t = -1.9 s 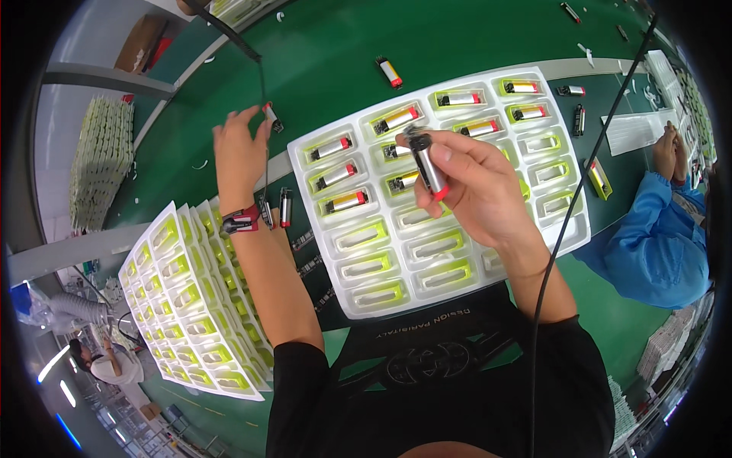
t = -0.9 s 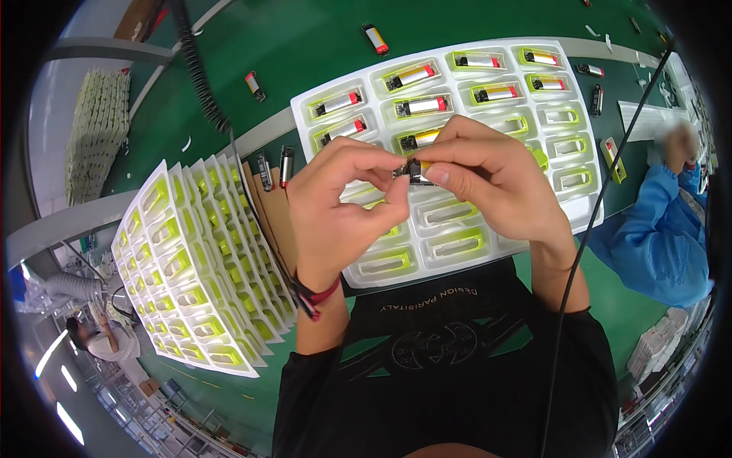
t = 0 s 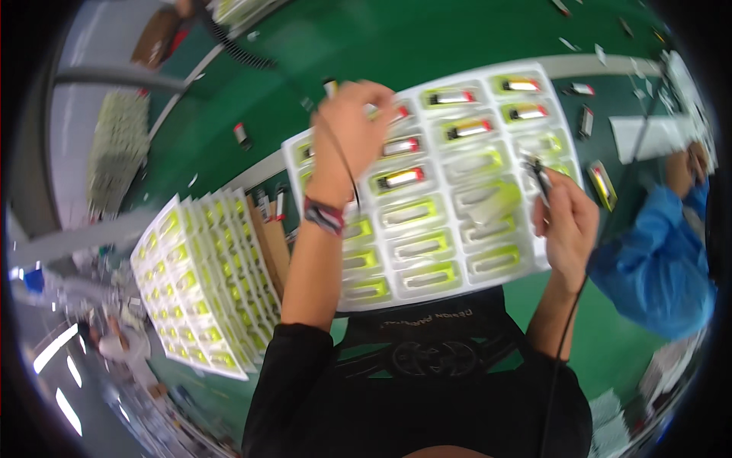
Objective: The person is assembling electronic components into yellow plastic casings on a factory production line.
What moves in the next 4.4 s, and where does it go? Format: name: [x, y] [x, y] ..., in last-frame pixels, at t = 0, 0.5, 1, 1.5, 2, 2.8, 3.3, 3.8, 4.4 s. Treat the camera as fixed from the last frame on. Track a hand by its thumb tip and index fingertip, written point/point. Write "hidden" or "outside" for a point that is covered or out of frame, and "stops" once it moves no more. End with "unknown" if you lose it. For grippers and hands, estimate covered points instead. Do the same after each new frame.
silver battery module with red cap: [541, 181] [515, 194] [474, 202] [499, 182] [487, 177] [479, 207] [496, 221] [482, 280] [572, 299]
silver battery module with red cap: [241, 135] [230, 157] [263, 259] [263, 252] hidden hidden hidden hidden hidden
silver battery module with red cap: [332, 88] [332, 88] [332, 88] [332, 88] [332, 88] [332, 88] [261, 145] [549, 143] [597, 201]
yellow casing with battery inside: [602, 185] [602, 185] [602, 185] [602, 185] [602, 185] [602, 185] [602, 185] [602, 185] [608, 157]
left hand: [379, 106]/[369, 96] [240, 160]/[234, 154] [278, 265]/[268, 259] [282, 269]/[276, 251] [310, 274]/[298, 264] [282, 245]/[274, 241] [257, 133]/[249, 138] [527, 142]/[553, 134] [590, 195]/[587, 192]
right hand: [548, 185]/[533, 169] [533, 200]/[506, 182] [489, 212]/[470, 187] [512, 190]/[494, 167] [499, 185]/[483, 166] [487, 217]/[477, 200] [494, 232]/[489, 210] [469, 300]/[492, 254] [559, 324]/[582, 274]

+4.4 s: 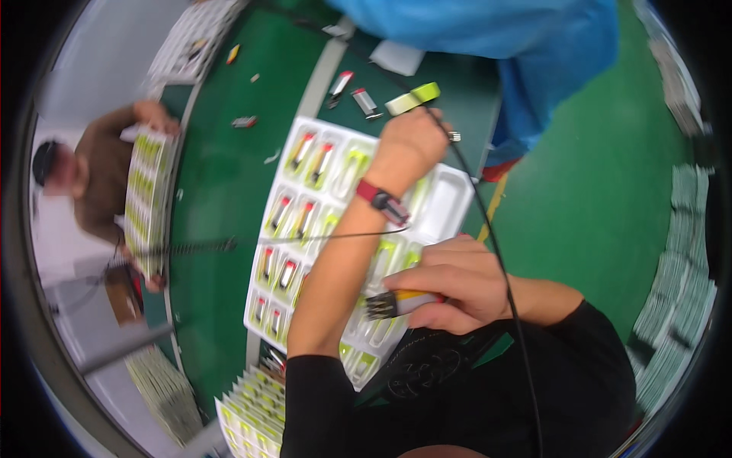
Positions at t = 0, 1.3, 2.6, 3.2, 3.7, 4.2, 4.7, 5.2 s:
silver battery module with red cap: [403, 301] [335, 225] [302, 298] [281, 302] [295, 316] [303, 290] [313, 264] [322, 238]
silver battery module with red cap: [450, 135] [431, 143] stops
yellow-white plastic casing: hidden [281, 288] [281, 325] [272, 315] [295, 316] [304, 321] [326, 286] [322, 238]
left hand: [440, 137]/[437, 138] [301, 299]/[261, 277] [291, 338]/[267, 335] [286, 324]/[263, 332] [297, 334]/[279, 315] [301, 331]/[295, 317] [306, 353]/[288, 342] [303, 380]/[299, 374]
right hand: [411, 327]/[394, 276] [314, 283]/[294, 247] [288, 322]/[261, 309] [272, 311]/[260, 298] [292, 327]/[280, 305] [311, 331]/[315, 315] [333, 278]/[313, 270] [314, 196]/[305, 186]

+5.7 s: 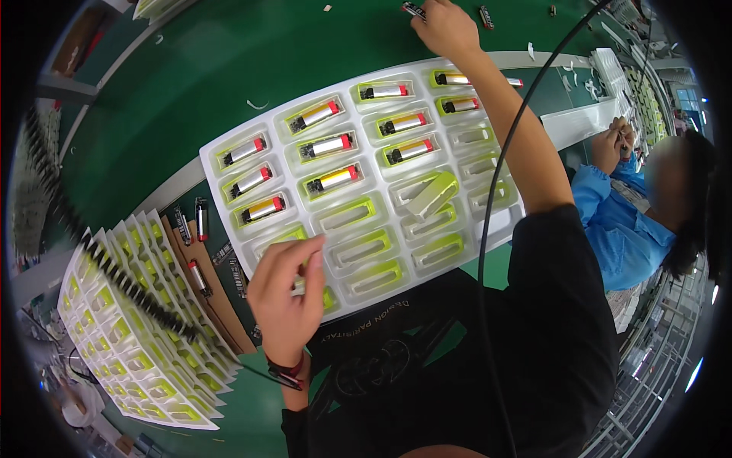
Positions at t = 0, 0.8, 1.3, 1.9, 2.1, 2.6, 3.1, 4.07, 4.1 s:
silver battery module with red cap: [415, 11] [517, 219] [488, 144] [348, 210] [345, 216] [326, 217] [369, 156] [301, 222] [297, 221]
yellow-white plastic casing: [471, 136] [422, 166] [353, 208] [271, 245] [266, 248] [260, 247] [323, 211] [308, 216] [305, 215]
left hand: [312, 254]/[316, 238] [474, 138]/[477, 128] [371, 201]/[370, 147] [323, 235]/[302, 205] [322, 239]/[299, 207] [305, 220]/[280, 205] [326, 242]/[275, 161] [307, 240]/[271, 202] [306, 240]/[269, 202]
right hand: [414, 17]/[427, 13] [488, 251]/[451, 194] [482, 155]/[472, 117] [357, 224]/[349, 184] [354, 227]/[346, 193] [341, 220]/[327, 189] [361, 187]/[353, 147] [346, 220]/[322, 191] [341, 219]/[324, 189]

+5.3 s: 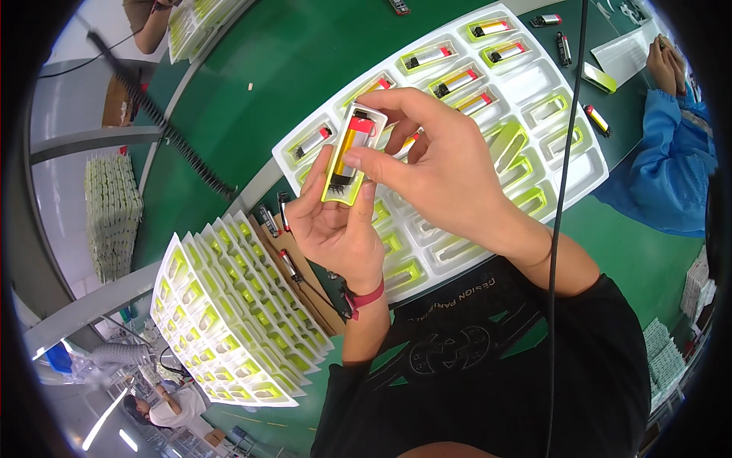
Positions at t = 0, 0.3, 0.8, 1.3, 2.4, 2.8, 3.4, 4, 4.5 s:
silver battery module with red cap: [351, 155] [380, 176] hidden hidden hidden hidden [529, 82] stops
silver battery module with red cap: [398, 6] [398, 6] [398, 6] [398, 6] [398, 6] [398, 6] [322, 42] [390, 138] [393, 153]
yellow-white plastic casing: [352, 156] [377, 179] [415, 203] [407, 160] [432, 182] [473, 117] [529, 82] stops
left hand: [367, 182]/[317, 175] [374, 197]/[360, 167] [402, 213]/[395, 191] [393, 171]/[383, 151] [413, 188]/[389, 160] [440, 125]/[427, 97] [326, 45]/[309, 37] [358, 151]/[330, 111] [346, 177]/[336, 146]
right hand: [360, 156]/[371, 102] [400, 179]/[397, 140] [430, 209]/[428, 186] [416, 166]/[421, 149] [470, 189]/[458, 147] [496, 127]/[498, 98] [535, 102]/[531, 59] [397, 182]/[398, 112] [473, 125]/[453, 87]

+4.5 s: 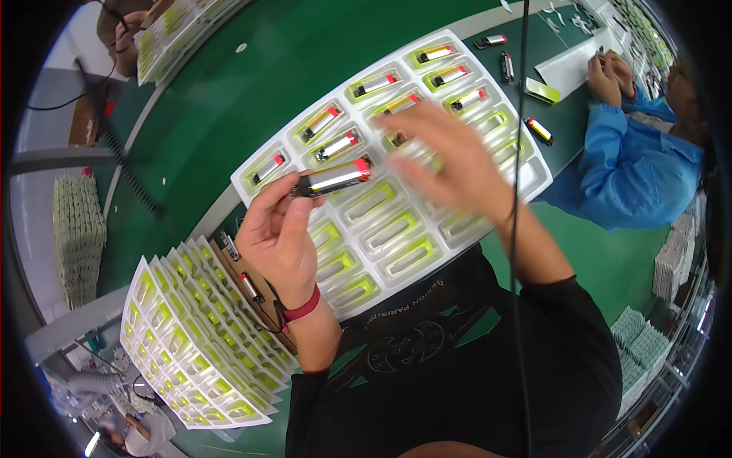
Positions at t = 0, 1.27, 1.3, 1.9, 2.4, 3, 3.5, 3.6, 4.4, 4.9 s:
silver battery module with red cap: [334, 179] [252, 257] [251, 263] [304, 258] [320, 200] [233, 251] [232, 237] [233, 237] hidden hidden
yellow-white plastic casing: [316, 240] [316, 240] [316, 240] [316, 240] [290, 238] [312, 205] [308, 193] [308, 194] [348, 211] [361, 276]
left hand: [298, 201]/[288, 174] [277, 247]/[270, 232] [279, 252]/[273, 238] [308, 267]/[290, 247] [293, 260]/[269, 232] [314, 229]/[284, 201] [318, 220]/[285, 201] [318, 221]/[283, 205] [342, 227]/[333, 209] [351, 289]/[347, 264]
right hand: [412, 148]/[392, 115] [339, 242]/[316, 207] [341, 248]/[318, 215] [366, 248]/[346, 239] [359, 214]/[339, 192] [348, 191]/[316, 177] [330, 177]/[308, 155] [322, 177]/[314, 148] [365, 217]/[365, 194] [372, 287]/[359, 266]

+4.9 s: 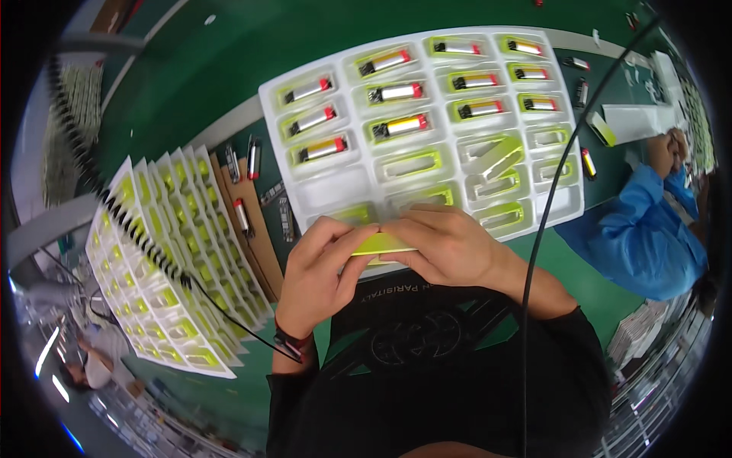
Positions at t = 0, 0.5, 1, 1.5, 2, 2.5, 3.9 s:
silver battery module with red cap: outside outside outside [354, 178] [360, 165] [448, 147] [447, 151]
yellow-white plastic casing: [381, 243] [331, 195] [332, 188] hidden hidden hidden hidden
left hand: [364, 253]/[371, 225] [320, 202]/[317, 187] [324, 200]/[316, 178] [352, 189]/[337, 149] [325, 171]/[320, 139] [393, 140]/[399, 118] [422, 161]/[412, 106]
right hand: [390, 258]/[384, 231] outside [471, 6]/[463, 15] [408, 157]/[387, 158] [410, 188]/[386, 136] [474, 181]/[453, 132] [462, 178]/[449, 145]

